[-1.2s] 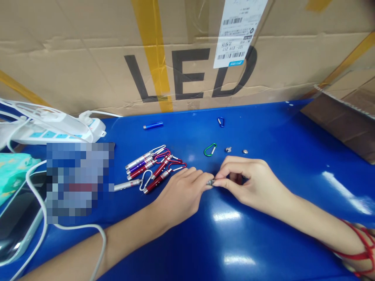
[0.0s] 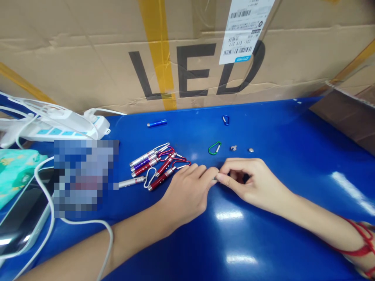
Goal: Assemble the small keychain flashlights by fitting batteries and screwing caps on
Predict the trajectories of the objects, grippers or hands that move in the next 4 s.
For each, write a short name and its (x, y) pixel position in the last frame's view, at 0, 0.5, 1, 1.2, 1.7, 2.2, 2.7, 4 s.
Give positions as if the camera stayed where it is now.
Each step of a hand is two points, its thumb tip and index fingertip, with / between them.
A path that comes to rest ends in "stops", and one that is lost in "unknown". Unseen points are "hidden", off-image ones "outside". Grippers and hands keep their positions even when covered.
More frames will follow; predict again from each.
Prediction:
left hand: (212, 176)/(214, 179) (213, 178)/(215, 180) (214, 175)/(216, 177) (214, 178)/(217, 181) (215, 179)/(216, 183) (216, 179)/(215, 184) (218, 177)/(215, 180) (225, 182)/(219, 184)
right hand: (216, 174)/(222, 186) (217, 177)/(222, 187) (219, 175)/(222, 173) (222, 174)/(223, 177) (218, 178)/(221, 184) (217, 176)/(221, 183) (217, 174)/(220, 179) (230, 161)/(224, 164)

